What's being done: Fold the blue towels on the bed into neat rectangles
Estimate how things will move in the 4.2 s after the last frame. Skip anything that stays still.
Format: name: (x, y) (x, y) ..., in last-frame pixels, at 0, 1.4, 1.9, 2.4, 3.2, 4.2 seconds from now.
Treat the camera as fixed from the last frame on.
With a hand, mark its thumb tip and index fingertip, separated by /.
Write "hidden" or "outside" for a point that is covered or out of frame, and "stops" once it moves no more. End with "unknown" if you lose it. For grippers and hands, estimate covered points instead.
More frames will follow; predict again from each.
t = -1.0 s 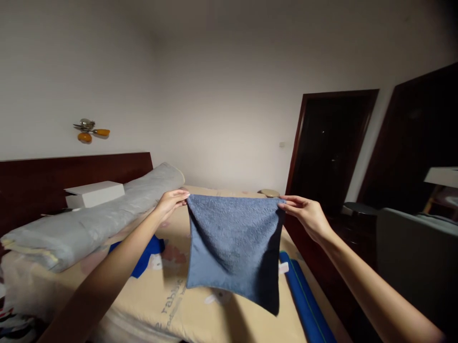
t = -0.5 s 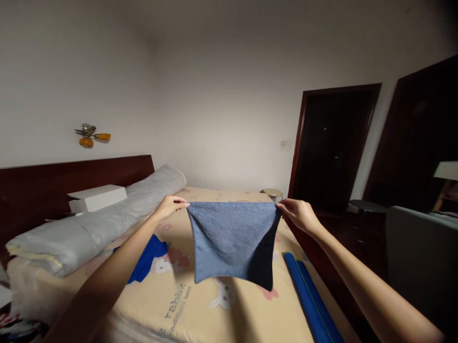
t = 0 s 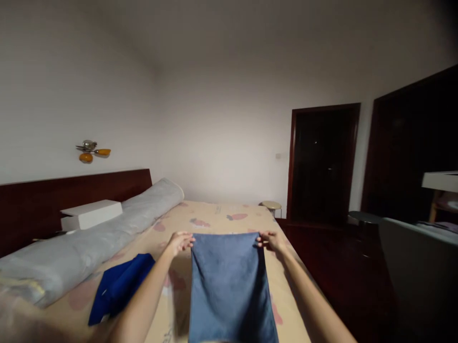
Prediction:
gray-blue towel with white lettering: (230, 289) (236, 299) (235, 312) (234, 329) (234, 326) (234, 314)
right hand: (256, 231)/(262, 238) (269, 342)/outside unknown

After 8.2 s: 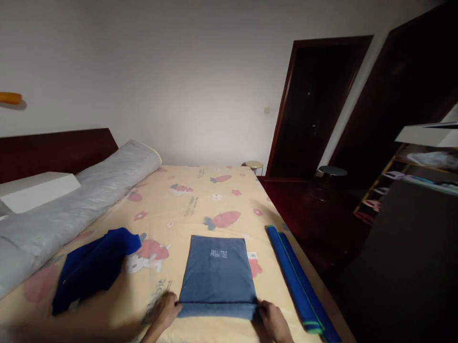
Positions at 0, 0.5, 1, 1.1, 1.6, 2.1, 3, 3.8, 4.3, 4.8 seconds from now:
left hand: (176, 304)/(177, 306) (175, 310)/(181, 295) (185, 310)/(181, 298) (187, 311)/(185, 299) (189, 323)/(192, 302) (206, 325)/(213, 304) (178, 313)/(189, 310) (212, 317)/(216, 310) (202, 315)/(210, 307) (185, 315)/(197, 304)
right hand: (262, 307)/(258, 312) (261, 312)/(258, 304) (219, 333)/(216, 310) (208, 330)/(211, 306) (246, 327)/(247, 305) (228, 328)/(226, 306) (259, 315)/(248, 310) (230, 323)/(220, 312) (234, 323)/(226, 305) (255, 315)/(246, 305)

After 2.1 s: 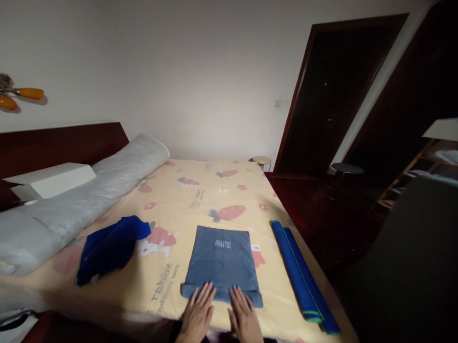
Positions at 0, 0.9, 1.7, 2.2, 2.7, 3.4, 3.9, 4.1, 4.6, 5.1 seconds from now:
left hand: (209, 305)/(216, 288) (183, 293)/(193, 292) (215, 299)/(219, 294) (205, 297)/(213, 290) (190, 296)/(201, 287) (188, 312)/(206, 293) (181, 309)/(201, 298) (185, 298)/(197, 288) (204, 291)/(210, 283) (214, 286)/(218, 280)
right hand: (230, 310)/(228, 291) (259, 301)/(249, 296) (231, 306)/(222, 296) (235, 307)/(228, 290) (255, 301)/(247, 292) (250, 317)/(238, 295) (259, 313)/(249, 303) (260, 302)/(252, 295) (238, 295)/(232, 282) (232, 288)/(227, 280)

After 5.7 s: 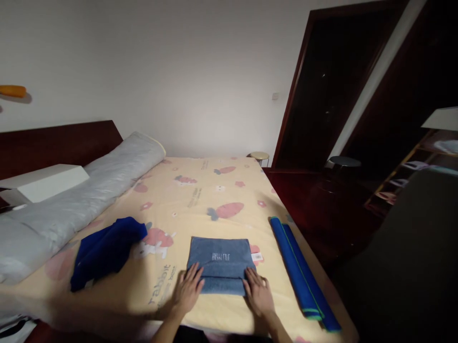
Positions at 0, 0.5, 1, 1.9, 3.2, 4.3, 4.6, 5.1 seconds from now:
left hand: (202, 281)/(204, 269) (209, 281)/(212, 268) (213, 276)/(217, 263) (210, 262)/(214, 248) (196, 297)/(208, 285) (209, 287)/(220, 276) (197, 285)/(202, 269) (198, 292)/(202, 272)
right hand: (242, 281)/(241, 271) (234, 276)/(232, 267) (221, 275)/(219, 265) (222, 276)/(220, 264) (254, 300)/(242, 285) (229, 293)/(221, 279) (243, 286)/(239, 271) (249, 294)/(243, 276)

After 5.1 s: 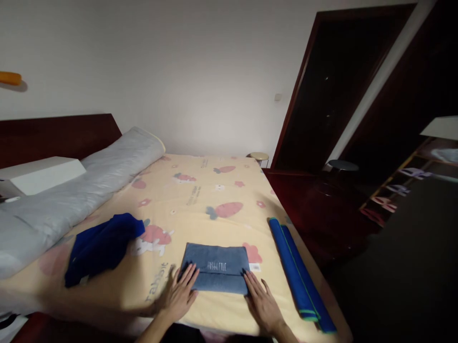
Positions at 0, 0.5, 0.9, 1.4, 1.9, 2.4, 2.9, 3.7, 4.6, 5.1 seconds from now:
gray-blue towel with white lettering: (216, 269) (216, 266) (217, 275) (217, 273) (217, 272) (218, 273) (220, 274) (219, 266) (217, 262) (242, 275)
left hand: (196, 290)/(201, 270) (181, 289)/(197, 273) (185, 282)/(193, 277) (203, 286)/(207, 267) (203, 291)/(214, 274) (187, 284)/(198, 271) (188, 279)/(195, 269) (193, 275)/(199, 255) (188, 266)/(197, 256) (232, 296)/(233, 286)
right hand: (247, 294)/(242, 275) (249, 292)/(241, 277) (250, 287)/(243, 283) (235, 287)/(231, 269) (231, 292)/(225, 276) (248, 289)/(240, 275) (252, 277)/(247, 273) (245, 278)/(242, 258) (247, 267)/(240, 255) (246, 270)/(244, 256)

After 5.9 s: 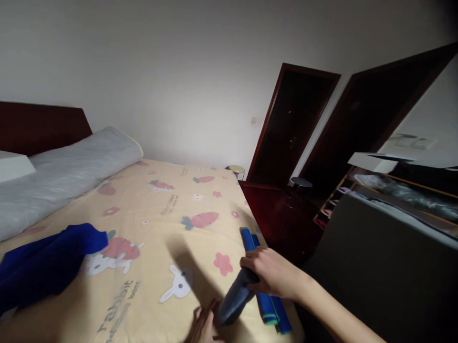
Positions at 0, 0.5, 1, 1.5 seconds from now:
gray-blue towel with white lettering: (238, 293) (269, 277) (258, 266) (270, 247)
left hand: outside/(217, 303) (192, 323)/(203, 303) (173, 319)/(182, 301) (174, 320)/(182, 300)
right hand: (249, 291)/(246, 275) (277, 253)/(274, 248) (275, 286)/(271, 277) (285, 254)/(284, 255)

